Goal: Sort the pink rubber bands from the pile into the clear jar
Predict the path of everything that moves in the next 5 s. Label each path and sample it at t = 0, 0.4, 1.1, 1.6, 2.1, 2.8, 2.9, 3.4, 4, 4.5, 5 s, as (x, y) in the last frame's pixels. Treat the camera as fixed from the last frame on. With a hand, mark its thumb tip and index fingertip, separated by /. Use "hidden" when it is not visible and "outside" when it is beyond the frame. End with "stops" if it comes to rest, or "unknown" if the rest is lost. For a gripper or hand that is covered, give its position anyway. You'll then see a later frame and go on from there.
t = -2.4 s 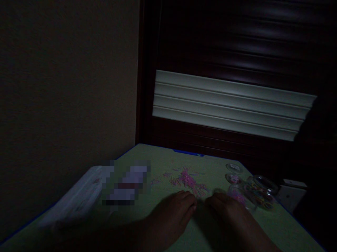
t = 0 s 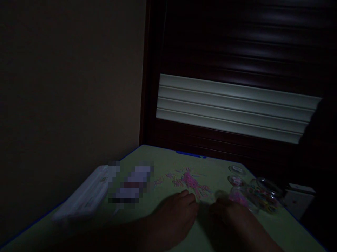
left hand: (195, 214)/(195, 219) (178, 189)/(183, 193) (167, 183)/(173, 185) (168, 183)/(173, 185) (172, 181)/(174, 184) (194, 215)/(197, 216) (194, 214)/(197, 216) (197, 218)/(199, 222) (197, 221)/(199, 224) stops
right hand: (220, 213)/(214, 222) (219, 215)/(212, 221) (219, 215)/(213, 221) (218, 216)/(212, 222) (218, 215)/(214, 222) (220, 211)/(215, 219) (219, 209)/(213, 217) (215, 214)/(209, 220) (219, 217)/(210, 221) (242, 201)/(227, 191) (261, 196)/(251, 197)

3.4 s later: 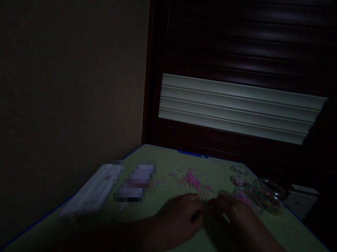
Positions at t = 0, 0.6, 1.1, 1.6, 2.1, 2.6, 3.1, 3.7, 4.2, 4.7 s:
left hand: (199, 217)/(202, 221) (200, 220)/(201, 223) (201, 217)/(202, 223) (200, 218)/(202, 224) (200, 218)/(201, 224) (200, 219)/(201, 224) (200, 219)/(202, 224) (198, 214)/(199, 217) (178, 181)/(180, 186) (174, 185)/(180, 187)
right hand: (218, 214)/(212, 219) (222, 216)/(213, 220) (245, 201)/(230, 191) (265, 196)/(254, 198) (264, 198)/(254, 200) (265, 198)/(255, 199) (263, 198)/(250, 197) (220, 212)/(214, 220) stops

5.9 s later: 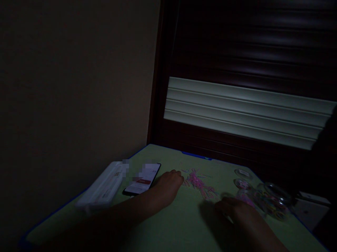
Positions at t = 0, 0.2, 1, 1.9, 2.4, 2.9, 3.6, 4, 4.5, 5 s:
small pink band: hidden hidden hidden (203, 192) (207, 198) (209, 202) (213, 202) (222, 197) hidden hidden
left hand: (175, 182)/(180, 186) (175, 182)/(179, 187) (176, 184)/(182, 183) (198, 200)/(203, 205) (197, 212)/(204, 213) (201, 212)/(204, 214) (202, 212)/(205, 215) (202, 211)/(205, 214) (203, 211)/(205, 216) (203, 213)/(205, 217)
right hand: (222, 213)/(218, 221) (224, 214)/(218, 222) (223, 214)/(217, 220) (223, 208)/(219, 216) (219, 212)/(212, 214) (220, 212)/(213, 215) (225, 213)/(216, 216) (236, 207)/(226, 209) (271, 203)/(260, 204) (270, 205)/(261, 209)

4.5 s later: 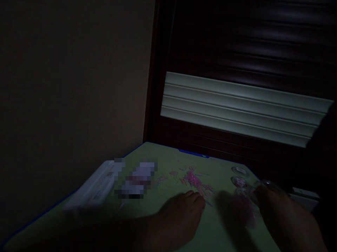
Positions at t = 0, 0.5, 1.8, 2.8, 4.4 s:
left hand: (200, 211)/(203, 215) (200, 212)/(202, 216) (172, 180)/(176, 184) (174, 182)/(178, 186) (204, 199)/(202, 200)
right hand: (269, 201)/(257, 202) (267, 203)/(257, 207) (215, 213)/(215, 225) (214, 215)/(214, 227) (218, 210)/(214, 216)

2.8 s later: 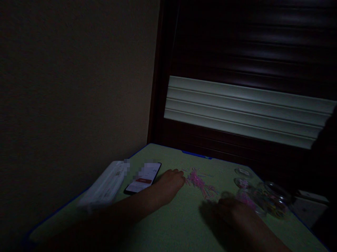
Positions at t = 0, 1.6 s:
left hand: (177, 182)/(181, 186) (207, 199)/(205, 199)
right hand: (217, 214)/(218, 226) (221, 210)/(217, 216)

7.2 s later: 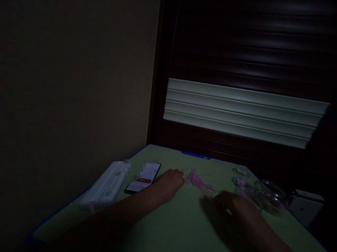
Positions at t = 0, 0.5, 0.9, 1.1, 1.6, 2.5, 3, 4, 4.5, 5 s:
small pink band: hidden hidden hidden (198, 189) (204, 198) (207, 202) (212, 201) hidden hidden hidden
left hand: (177, 182)/(180, 187) (179, 182)/(182, 187) (186, 187)/(190, 190) (194, 194)/(196, 197) (200, 204)/(201, 207) (203, 208)/(204, 211) (203, 207)/(202, 212) stops
right hand: (219, 204)/(219, 215) (220, 203)/(218, 214) (218, 203)/(219, 214) (221, 205)/(220, 215) (220, 209)/(217, 217) (215, 208)/(210, 218) (220, 206)/(216, 213) (266, 198)/(256, 201) (266, 199)/(257, 205) (261, 197)/(250, 196)

